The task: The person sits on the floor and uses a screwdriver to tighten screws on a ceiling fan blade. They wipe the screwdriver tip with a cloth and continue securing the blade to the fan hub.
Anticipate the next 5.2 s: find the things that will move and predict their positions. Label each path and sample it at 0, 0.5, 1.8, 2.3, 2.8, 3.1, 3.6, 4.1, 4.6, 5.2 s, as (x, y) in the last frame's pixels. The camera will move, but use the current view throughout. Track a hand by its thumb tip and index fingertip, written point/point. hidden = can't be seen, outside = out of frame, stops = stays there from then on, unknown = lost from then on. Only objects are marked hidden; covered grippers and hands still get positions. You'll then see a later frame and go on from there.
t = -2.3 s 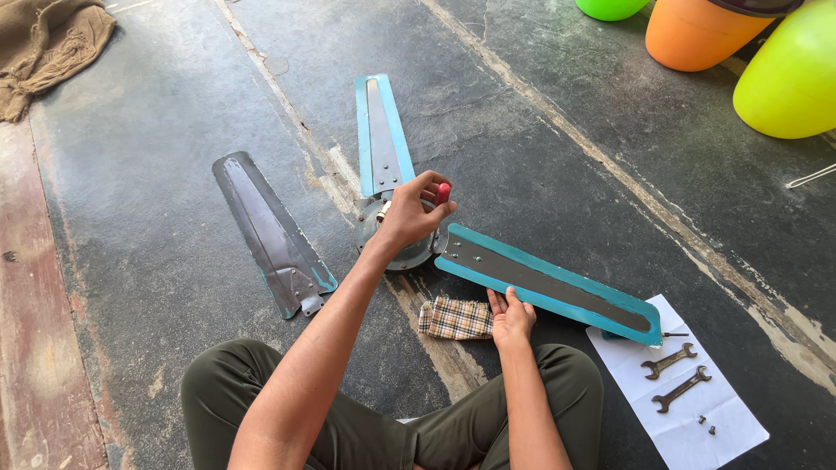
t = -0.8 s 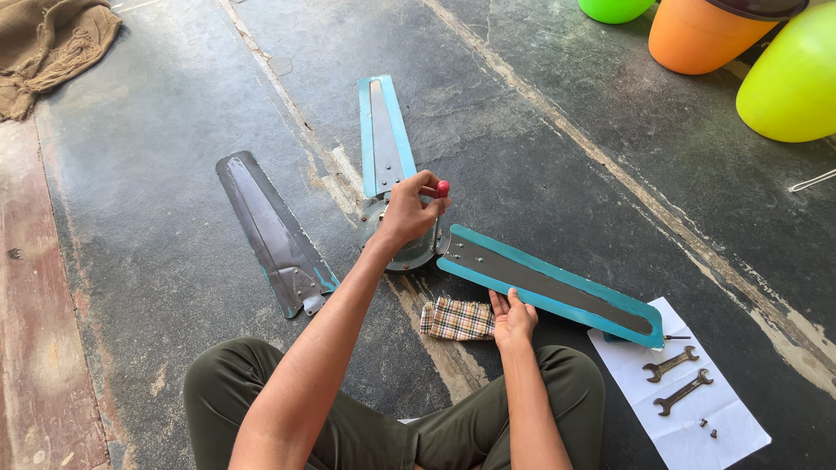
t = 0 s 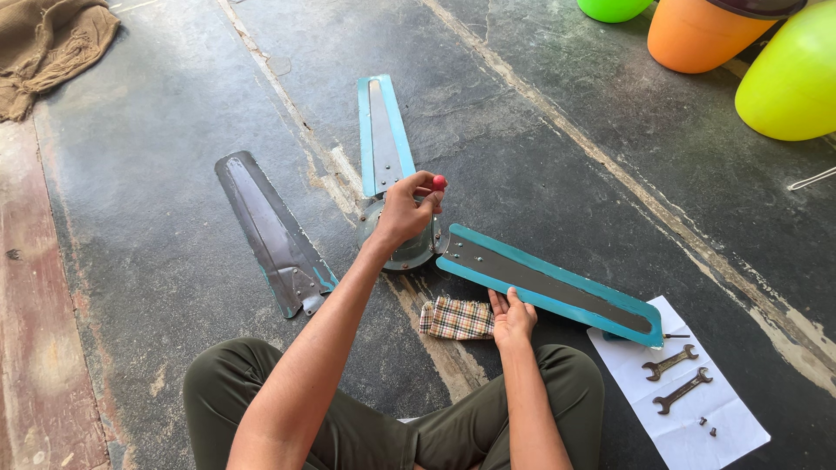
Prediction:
left hand: (440, 193)/(443, 185) (453, 200)/(436, 191) (442, 187)/(446, 180) (450, 195)/(433, 191) (436, 191)/(444, 181) (439, 196)/(435, 185) (440, 198)/(439, 176) (443, 200)/(436, 186) (439, 201)/(442, 180) (451, 206)/(435, 190)

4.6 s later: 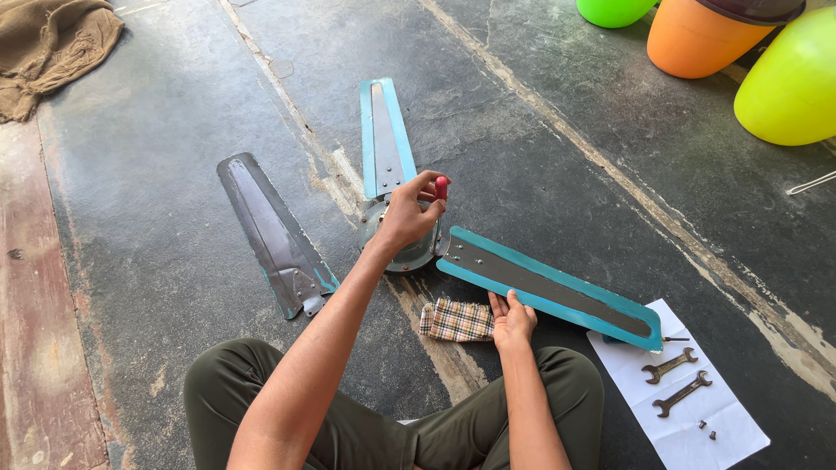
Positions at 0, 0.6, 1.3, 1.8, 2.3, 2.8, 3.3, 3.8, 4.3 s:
red-handled screwdriver: (439, 205) (440, 210) (438, 210) (438, 208) (441, 210) (440, 212) (434, 211) (422, 213) (410, 219)
left hand: (441, 203)/(443, 182) (452, 208)/(437, 193) (447, 206)/(436, 195) (441, 207)/(442, 187) (448, 212)/(438, 200) (451, 215)/(435, 202) (447, 211)/(436, 202) (430, 210)/(422, 202) (414, 216)/(406, 207)
right hand: (512, 291)/(512, 287) (512, 292)/(513, 287) (512, 292)/(513, 287) (512, 292)/(513, 287) (512, 292)/(514, 289) (513, 293)/(513, 289) (514, 295)/(514, 290) (486, 280)/(487, 283) (446, 250)/(446, 242)

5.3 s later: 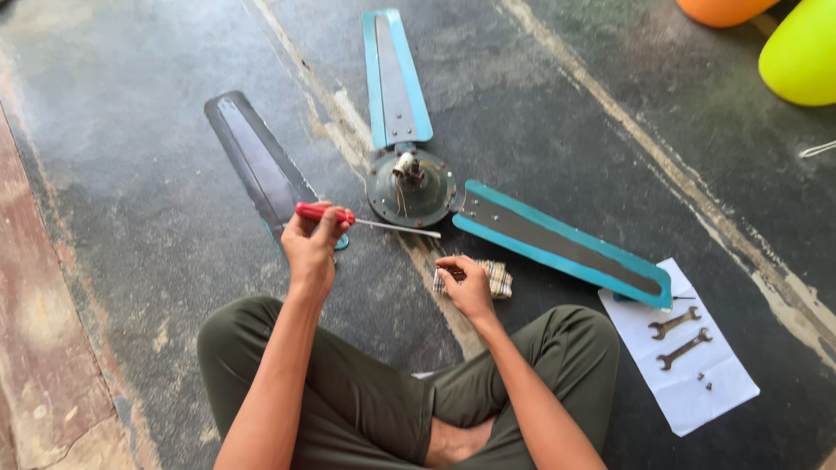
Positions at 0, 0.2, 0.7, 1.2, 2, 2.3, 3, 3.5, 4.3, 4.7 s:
red-handled screwdriver: (361, 221) (362, 228) (362, 230) (364, 232) (377, 222) (403, 186) (445, 153) (451, 158) (466, 158) (473, 152)
small dark screw: (439, 269) (431, 286) (416, 299) stops
left hand: (331, 209)/(328, 203) (333, 214)/(331, 211) (338, 215)/(337, 212) (341, 218)/(338, 214) (354, 208)/(350, 206) (388, 175)/(383, 170) (440, 147)/(442, 131) (445, 152)/(454, 134) (461, 151)/(471, 137) (475, 147)/(483, 136)
right hand: (440, 270)/(439, 262) (431, 289)/(430, 279) (416, 301)/(415, 295) (434, 292)/(429, 283) (477, 265)/(481, 260) (524, 257)/(513, 256) (523, 256)/(523, 253) stops

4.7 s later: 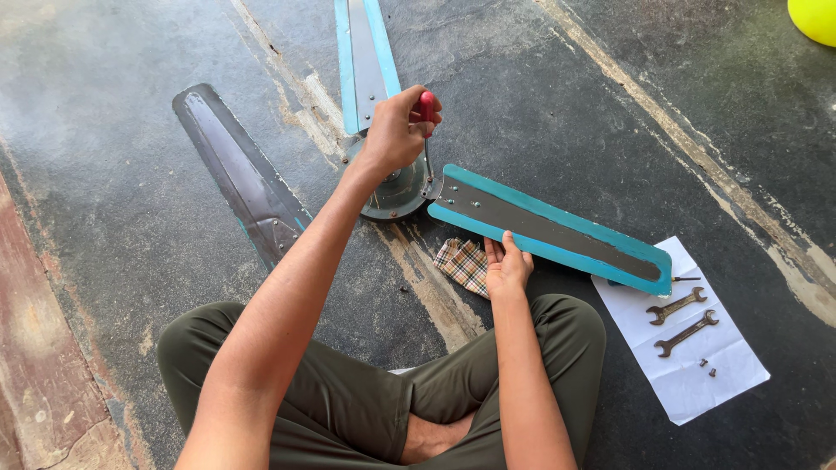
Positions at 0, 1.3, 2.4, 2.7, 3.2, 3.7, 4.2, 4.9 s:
left hand: (429, 124)/(436, 110) (436, 128)/(438, 120) (441, 127)/(436, 112) (444, 130)/(438, 113) (455, 133)/(432, 124) (454, 137)/(432, 109) (432, 135)/(442, 114) (430, 130)/(436, 123)

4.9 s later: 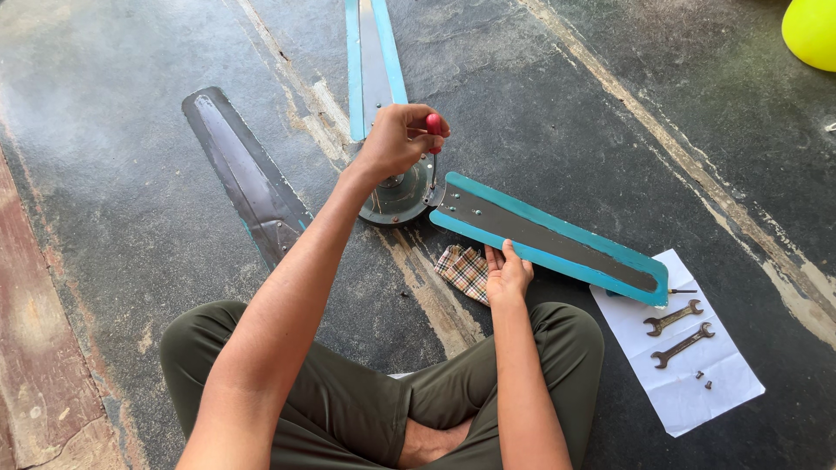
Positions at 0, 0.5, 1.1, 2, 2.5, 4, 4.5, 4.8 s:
left hand: (438, 139)/(443, 133) (451, 140)/(426, 131) (430, 140)/(438, 118) (432, 141)/(444, 118) (435, 142)/(431, 129) (445, 140)/(429, 131) (449, 138)/(434, 128) (448, 139)/(422, 130)

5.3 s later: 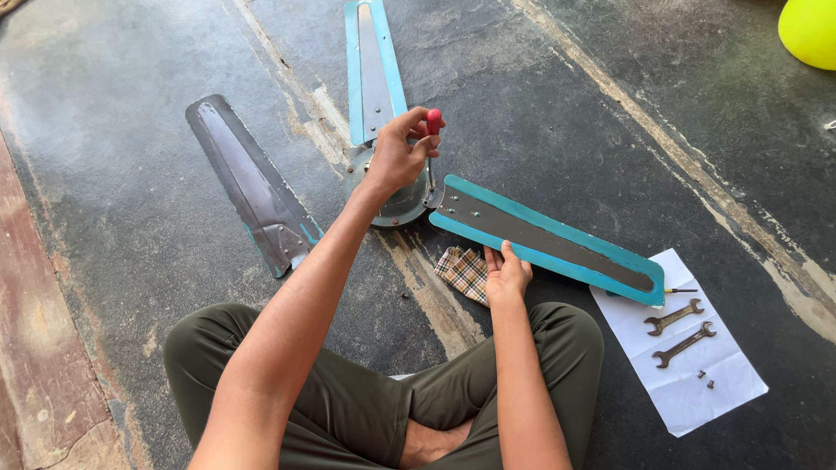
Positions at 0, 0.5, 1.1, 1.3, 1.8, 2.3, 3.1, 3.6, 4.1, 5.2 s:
left hand: (438, 135)/(442, 121) (455, 143)/(428, 130) (434, 139)/(432, 126) (439, 139)/(426, 133) (436, 136)/(442, 117) (443, 136)/(418, 130) (436, 139)/(427, 129) (439, 140)/(436, 113) (446, 143)/(427, 132) (456, 149)/(427, 138)

